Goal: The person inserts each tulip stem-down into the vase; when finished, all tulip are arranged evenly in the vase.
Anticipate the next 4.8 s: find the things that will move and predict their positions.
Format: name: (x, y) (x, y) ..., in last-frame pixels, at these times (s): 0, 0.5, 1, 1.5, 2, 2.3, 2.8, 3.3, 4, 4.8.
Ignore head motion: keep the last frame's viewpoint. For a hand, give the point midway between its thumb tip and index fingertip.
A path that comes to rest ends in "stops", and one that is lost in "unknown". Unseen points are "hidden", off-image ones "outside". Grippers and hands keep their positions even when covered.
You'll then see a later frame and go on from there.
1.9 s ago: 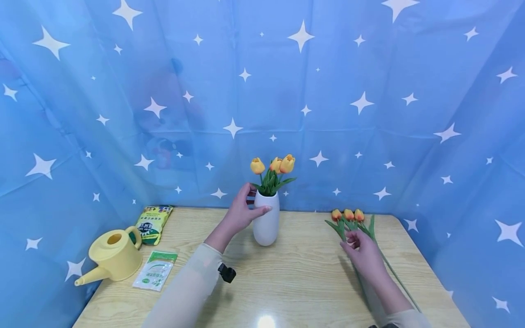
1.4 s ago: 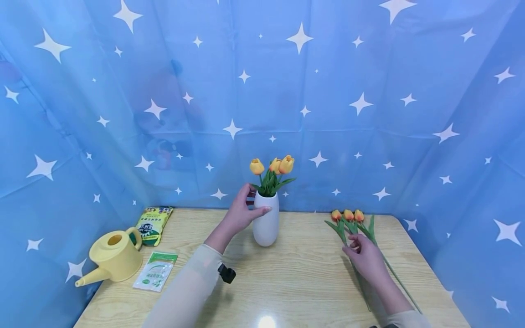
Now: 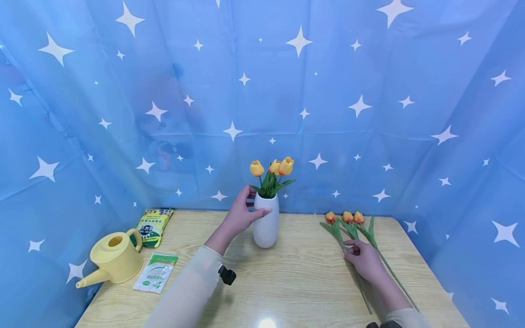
yellow-orange tulip: (341, 241) (338, 237) (335, 233) (333, 230) (334, 228) (340, 226) (341, 221) (350, 210) (358, 196) (357, 176)
right hand: (352, 250) (346, 246) (343, 240) (340, 240) (337, 234) (336, 231) (336, 223) (344, 211) (348, 197) (343, 177)

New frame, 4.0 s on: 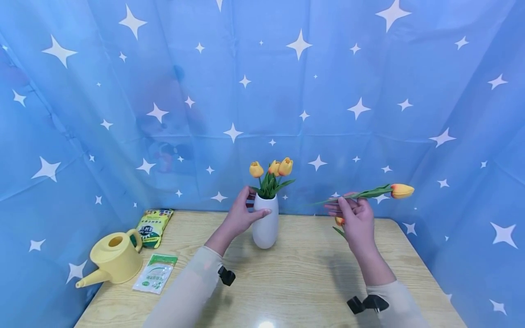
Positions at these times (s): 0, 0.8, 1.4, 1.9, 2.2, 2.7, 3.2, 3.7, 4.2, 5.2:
yellow-orange tulip: (357, 196) (354, 176) (338, 166) (317, 170) (307, 176) (298, 178) (294, 179) (286, 183) (278, 188) (276, 191)
right hand: (347, 198) (342, 178) (327, 173) (308, 179) (299, 184) (291, 188) (294, 186) (289, 187) (283, 192) (280, 193)

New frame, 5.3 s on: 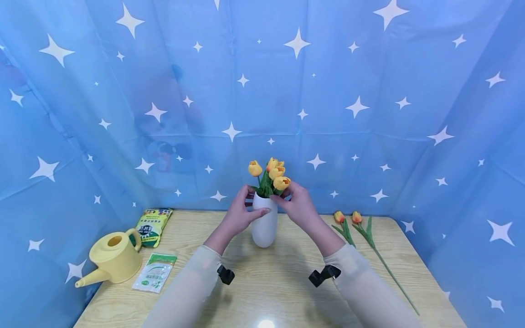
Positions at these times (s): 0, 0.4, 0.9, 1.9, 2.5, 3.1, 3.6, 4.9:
right hand: (279, 193) (287, 198) (308, 208) (355, 233) (357, 247) (361, 247) (360, 248) (353, 223)

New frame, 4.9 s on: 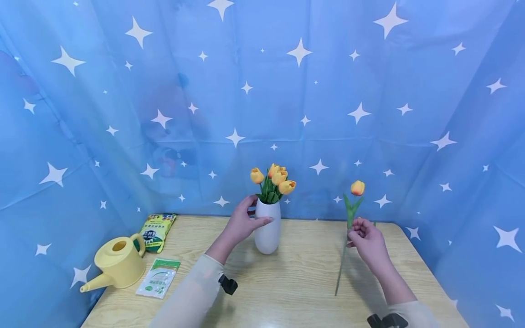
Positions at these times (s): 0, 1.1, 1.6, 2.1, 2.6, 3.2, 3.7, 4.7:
yellow-orange tulip: (349, 228) (344, 221) (346, 203) (349, 182) (329, 174) (295, 177) (289, 178) (273, 184)
right hand: (356, 228) (350, 221) (353, 200) (350, 181) (330, 175) (293, 185) (287, 185) (275, 192)

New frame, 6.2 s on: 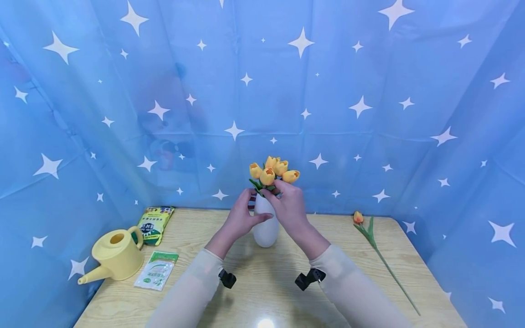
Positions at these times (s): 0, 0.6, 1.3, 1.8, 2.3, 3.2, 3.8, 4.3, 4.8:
right hand: (269, 191) (270, 191) (287, 201) (316, 212) (354, 225) (391, 243) (383, 248) stops

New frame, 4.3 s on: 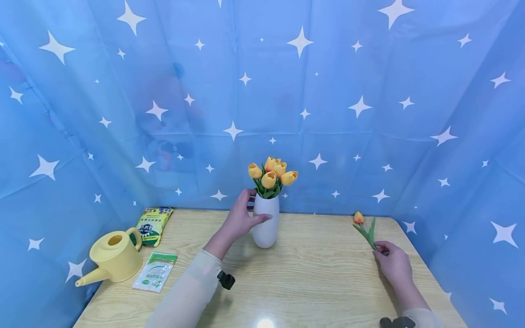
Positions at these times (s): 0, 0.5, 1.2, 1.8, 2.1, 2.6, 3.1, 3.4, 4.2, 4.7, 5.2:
yellow-orange tulip: (375, 247) (375, 248) (368, 240) (359, 234) (352, 235) (350, 238) (351, 232) (351, 229) (358, 218) (356, 202) (359, 185)
right hand: (382, 249) (384, 249) (377, 243) (367, 236) (362, 236) (356, 236) (351, 230) (350, 230) (353, 220) (353, 204) (349, 187)

